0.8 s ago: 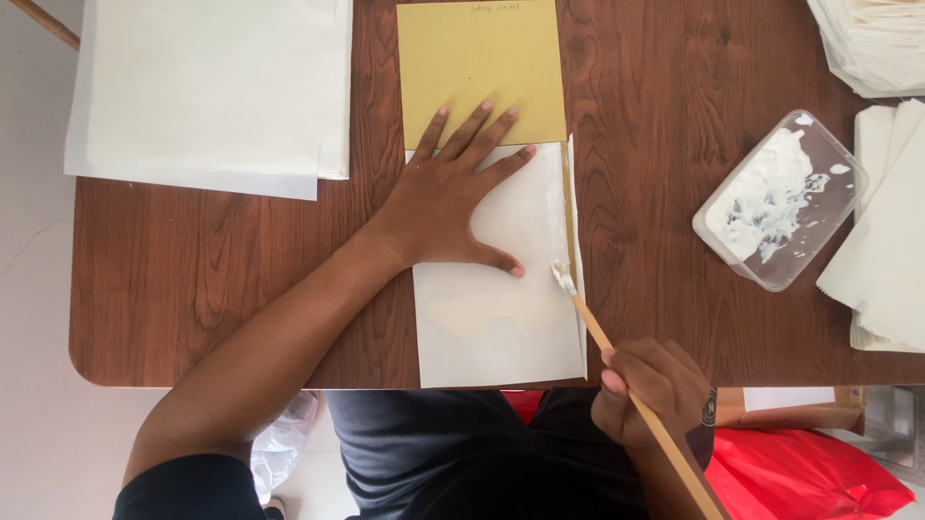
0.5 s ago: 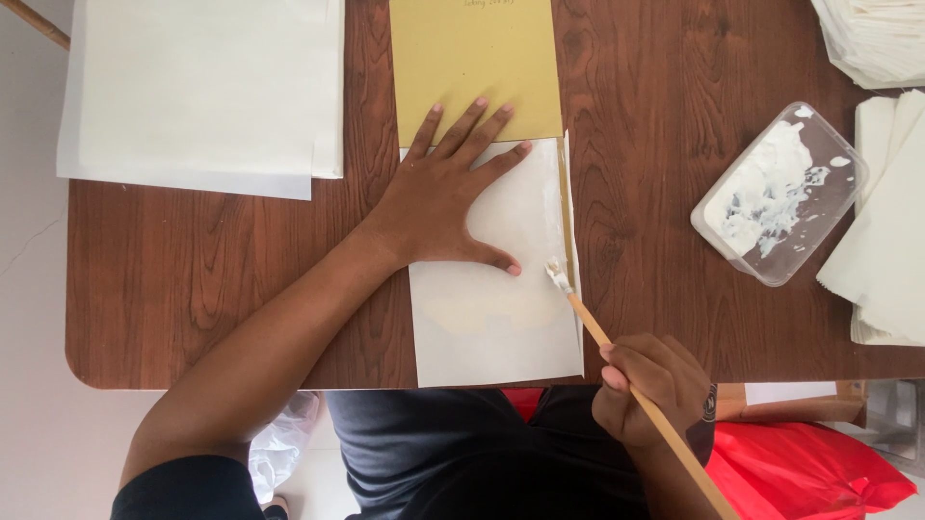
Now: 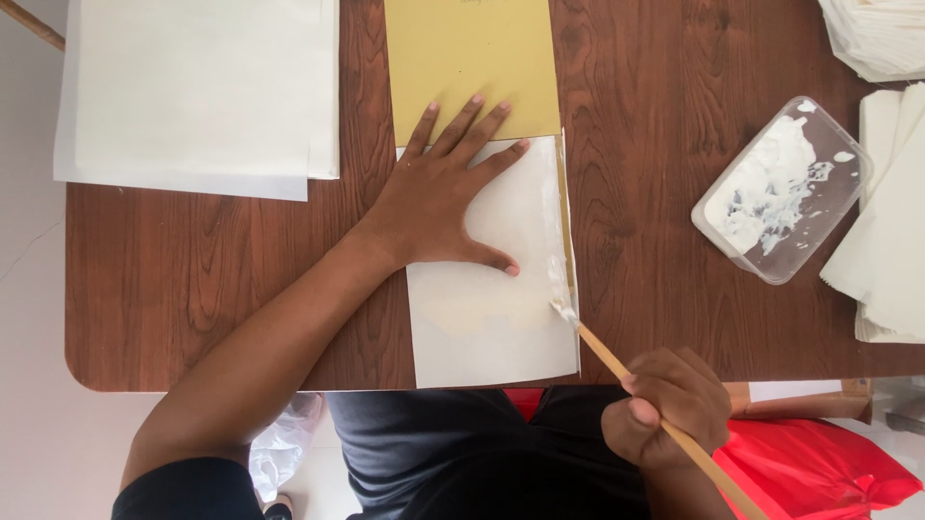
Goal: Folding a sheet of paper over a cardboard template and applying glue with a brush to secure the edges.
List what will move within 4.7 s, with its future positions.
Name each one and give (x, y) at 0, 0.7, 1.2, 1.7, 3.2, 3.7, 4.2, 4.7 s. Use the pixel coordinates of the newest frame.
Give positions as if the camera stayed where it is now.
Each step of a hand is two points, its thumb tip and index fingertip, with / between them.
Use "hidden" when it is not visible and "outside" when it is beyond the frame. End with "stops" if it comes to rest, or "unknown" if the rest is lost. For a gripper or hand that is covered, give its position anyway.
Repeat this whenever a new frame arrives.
wooden-handled glue brush: (663, 420) (653, 399) (633, 391) (663, 428) (666, 447) (729, 371) (716, 330) (649, 417)
left hand: (518, 279)/(526, 142) (525, 327)/(523, 188) stops
right hand: (640, 396)/(636, 380) (636, 382)/(635, 369) (606, 354)/(611, 341) (643, 404)/(636, 398) (650, 429)/(641, 426) (707, 355)/(682, 373) (644, 320)/(637, 328) (652, 444)/(645, 410)

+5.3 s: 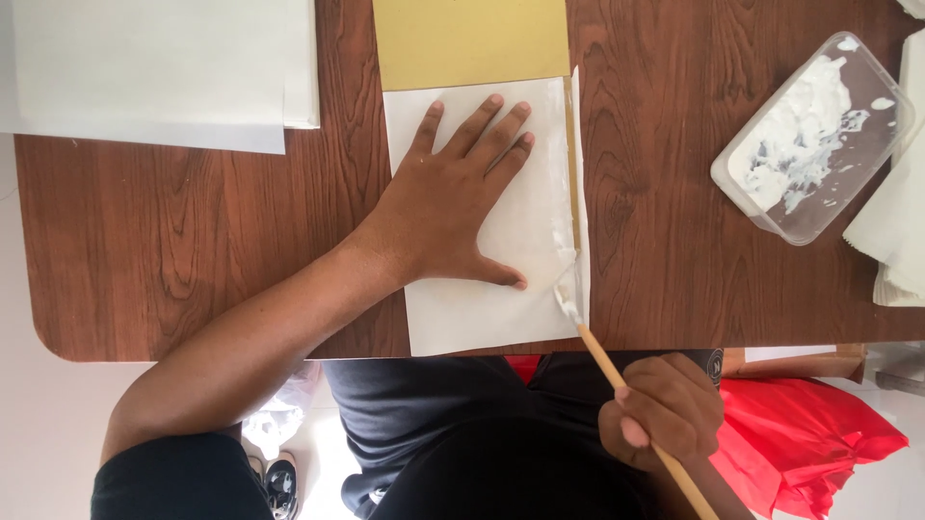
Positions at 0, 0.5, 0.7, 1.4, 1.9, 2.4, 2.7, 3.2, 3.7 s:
wooden-handled glue brush: (642, 419) (875, 277) outside (893, 117) (853, 135) stops
left hand: (520, 289)/(526, 139) (522, 290)/(527, 139) (529, 282)/(527, 141) (511, 242)/(524, 143) (509, 253)/(517, 145) (518, 269)/(520, 144) (520, 265)/(518, 144) (516, 235)/(517, 146) (513, 238)/(516, 144)
right hand: (633, 426)/(630, 397) outside outside (911, 68)/(901, 139) (791, 226)/(767, 237) (587, 231)/(570, 173) (589, 227)/(567, 172) (580, 221)/(560, 173) (570, 196)/(565, 190)

